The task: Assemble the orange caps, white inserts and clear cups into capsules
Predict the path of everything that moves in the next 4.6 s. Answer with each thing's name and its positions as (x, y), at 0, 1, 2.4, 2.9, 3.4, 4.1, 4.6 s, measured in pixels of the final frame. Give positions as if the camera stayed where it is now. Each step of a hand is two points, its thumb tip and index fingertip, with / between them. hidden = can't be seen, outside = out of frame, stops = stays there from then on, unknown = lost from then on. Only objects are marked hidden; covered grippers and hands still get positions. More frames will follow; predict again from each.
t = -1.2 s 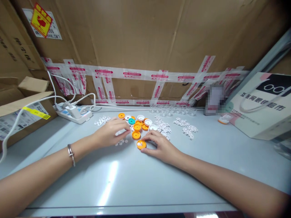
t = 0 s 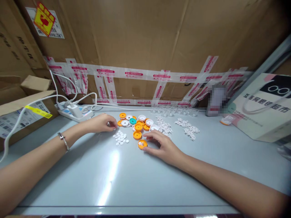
left hand: (115, 128)/(118, 129) (140, 141)/(144, 141) (134, 146)/(141, 146) (136, 145)/(140, 146) (138, 146)/(140, 148) (133, 137)/(137, 138) (133, 133)/(138, 131)
right hand: (144, 149)/(143, 138) (150, 142)/(146, 142) (149, 148)/(145, 147) (148, 148)/(143, 147) (159, 127)/(156, 128) (153, 132)/(153, 128) (158, 122)/(152, 123)

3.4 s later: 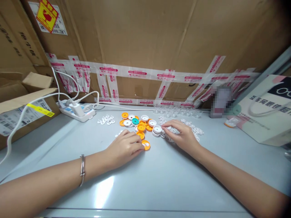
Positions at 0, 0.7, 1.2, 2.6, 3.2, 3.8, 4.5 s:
round white insert: (157, 129) (158, 129) (160, 125) (145, 142) (146, 143) stops
left hand: (143, 148)/(145, 150) (137, 138)/(141, 139) (138, 134)/(142, 132) (142, 143)/(142, 144) (142, 145)/(144, 148) (140, 146)/(145, 149) (143, 147)/(146, 151)
right hand: (164, 129)/(162, 129) (158, 133)/(157, 129) (164, 123)/(158, 124) (148, 153)/(149, 137) (147, 154)/(149, 137) (146, 154)/(149, 137) (148, 151)/(149, 138)

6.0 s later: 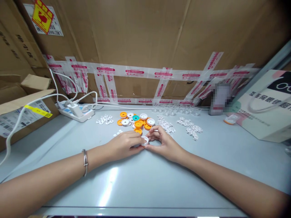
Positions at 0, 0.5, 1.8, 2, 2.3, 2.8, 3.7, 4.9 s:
orange cap: hidden (148, 140) hidden hidden hidden hidden hidden (146, 149)
small white plastic plate: hidden hidden hidden hidden hidden hidden (149, 137) (140, 130)
left hand: (143, 147)/(146, 146) (144, 144)/(146, 141) (140, 148)/(146, 146) (140, 148)/(146, 147) (141, 151)/(146, 146) (140, 148)/(145, 142) (148, 141)/(151, 140) (141, 132)/(140, 130)
right hand: (146, 147)/(150, 134) (150, 144)/(152, 135) (150, 147)/(146, 147) (151, 147)/(145, 147) (171, 123)/(167, 122) (177, 122)/(176, 123) (158, 151)/(144, 150) (171, 120)/(170, 122)

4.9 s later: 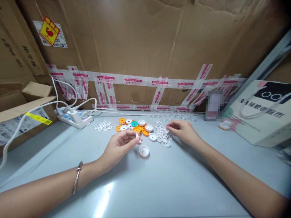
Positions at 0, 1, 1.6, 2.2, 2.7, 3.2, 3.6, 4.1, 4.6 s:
small white plastic plate: (138, 136) (139, 138) (142, 147) (144, 145) (145, 146) (146, 145) (138, 131) stops
white perforated plastic piece: hidden hidden (147, 147) (146, 145) (147, 145) (148, 144) (139, 129) stops
left hand: (138, 139)/(137, 137) (140, 143)/(140, 139) (142, 152)/(149, 144) (141, 149)/(148, 143) (143, 152)/(147, 143) (145, 148)/(146, 150) (138, 136)/(137, 139) stops
right hand: (167, 127)/(166, 129) (168, 131)/(162, 132) (146, 147)/(141, 143) (148, 144)/(142, 138) (147, 144)/(147, 138) (151, 147)/(150, 141) (169, 120)/(168, 118) (164, 130)/(164, 131) (164, 130)/(164, 131)

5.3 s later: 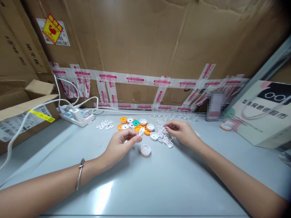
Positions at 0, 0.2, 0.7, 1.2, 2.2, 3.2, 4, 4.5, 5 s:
small white plastic plate: (141, 132) (142, 134) (147, 143) (146, 145) (151, 136) (146, 143) (145, 145) stops
white perforated plastic piece: (142, 130) (143, 132) (148, 143) (148, 144) (153, 136) (146, 143) (145, 144) stops
white perforated plastic piece: (165, 127) (158, 132) (150, 144) (149, 145) (154, 136) (146, 143) (145, 145) stops
left hand: (141, 136)/(140, 139) (141, 138)/(140, 139) (141, 145)/(144, 146) (140, 145)/(141, 147) (146, 156)/(143, 145) (146, 151)/(147, 145) (146, 152)/(146, 149) (146, 153)/(145, 150) (146, 153)/(148, 144)
right hand: (166, 128)/(163, 128) (158, 133)/(156, 131) (151, 139)/(148, 137) (151, 141)/(147, 142) (152, 139)/(150, 135) (147, 144)/(142, 141) (146, 146)/(140, 143) (165, 116)/(164, 113) (163, 117)/(161, 115)

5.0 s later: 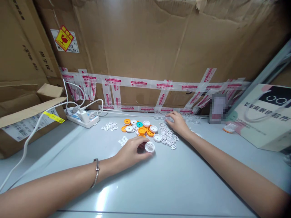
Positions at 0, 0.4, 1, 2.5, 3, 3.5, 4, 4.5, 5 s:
small white plastic plate: (150, 146) (150, 144) (150, 142) (149, 140) (149, 141) (149, 143) (149, 141) (149, 140) hidden
white perforated plastic piece: (150, 145) (150, 143) (151, 142) (150, 139) (149, 141) (149, 142) (149, 141) (150, 139) hidden
white perforated plastic piece: (150, 146) (150, 144) (151, 142) (150, 140) (149, 141) (149, 143) (149, 141) (150, 139) hidden
clear plastic cup: (167, 119) (166, 118) (153, 133) (151, 137) (150, 138) stops
left hand: (152, 154)/(153, 145) (150, 151)/(152, 140) (153, 150)/(150, 141) (151, 150)/(150, 139) (151, 149)/(150, 140) (152, 151)/(153, 142) stops
right hand: (166, 119)/(164, 118) (166, 119)/(164, 116) (158, 133)/(155, 128) (153, 140)/(152, 137) (151, 141)/(152, 138) (152, 142)/(151, 140) (150, 141)/(151, 140) (152, 139)/(152, 136) (150, 139)/(155, 137)

